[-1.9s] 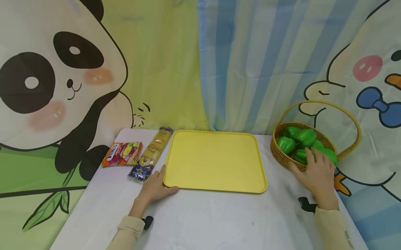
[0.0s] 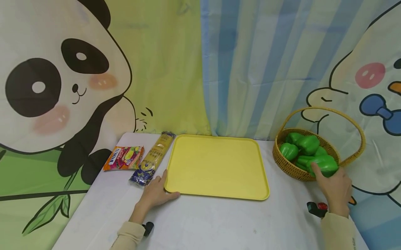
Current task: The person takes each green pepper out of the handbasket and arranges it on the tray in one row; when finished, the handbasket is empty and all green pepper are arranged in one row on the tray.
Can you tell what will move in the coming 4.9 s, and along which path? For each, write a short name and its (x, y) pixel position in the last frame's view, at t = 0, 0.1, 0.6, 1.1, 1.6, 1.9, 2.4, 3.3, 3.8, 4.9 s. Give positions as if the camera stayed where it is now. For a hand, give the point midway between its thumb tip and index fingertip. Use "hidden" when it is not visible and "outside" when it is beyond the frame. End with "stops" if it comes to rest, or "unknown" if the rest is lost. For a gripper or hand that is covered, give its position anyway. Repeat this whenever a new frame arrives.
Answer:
green bell pepper: (325, 165) (324, 165) (315, 160) (276, 163) (251, 167) (246, 166) (240, 164) (223, 163) (211, 160) (181, 157)
right hand: (326, 171) (326, 170) (319, 162) (278, 162) (250, 167) (245, 166) (239, 165) (223, 164) (211, 162) (181, 158)

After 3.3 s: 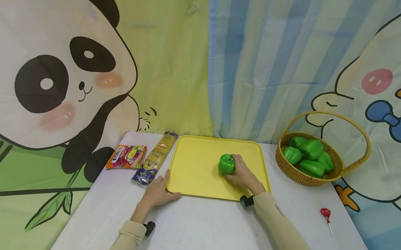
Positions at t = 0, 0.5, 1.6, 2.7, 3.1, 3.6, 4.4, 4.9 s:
green bell pepper: (226, 165) (214, 162) (185, 157) (175, 158) stops
right hand: (226, 166) (214, 163) (184, 159) (175, 159) (174, 159) (175, 159) (181, 160) (192, 160)

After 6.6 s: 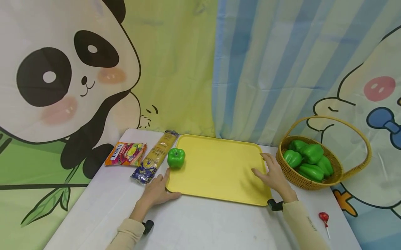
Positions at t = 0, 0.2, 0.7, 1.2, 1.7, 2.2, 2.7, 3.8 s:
right hand: (256, 163) (263, 161) (288, 155) (305, 146) (308, 145) (314, 145) (311, 145) (308, 150)

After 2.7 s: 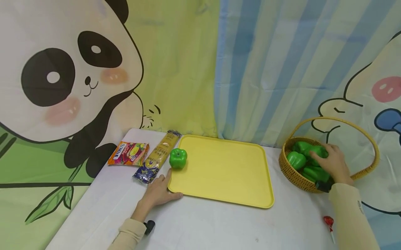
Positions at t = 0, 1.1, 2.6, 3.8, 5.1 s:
green bell pepper: (318, 153) (315, 155) (312, 153) (287, 152) (252, 158)
right hand: (316, 147) (312, 152) (318, 148) (292, 148) (256, 152)

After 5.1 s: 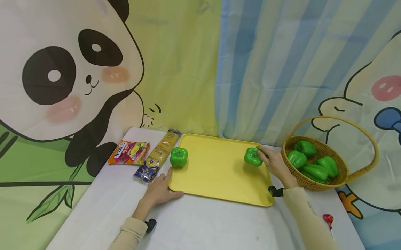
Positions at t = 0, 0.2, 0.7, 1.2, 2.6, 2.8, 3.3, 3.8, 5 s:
green bell pepper: (253, 157) (249, 159) (243, 162) (242, 161) (220, 159) (214, 158) (204, 156) (198, 156) (196, 158)
right hand: (257, 151) (251, 153) (245, 155) (244, 154) (216, 158) (211, 157) (200, 155) (194, 155) (193, 156)

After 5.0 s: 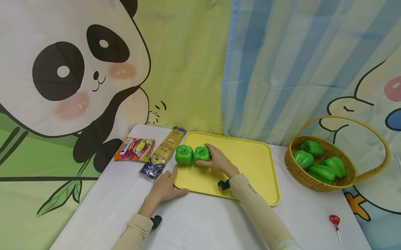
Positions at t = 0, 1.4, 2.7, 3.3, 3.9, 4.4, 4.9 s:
right hand: (199, 154) (246, 154) (298, 148) (305, 147) (308, 148) (303, 149) (301, 149)

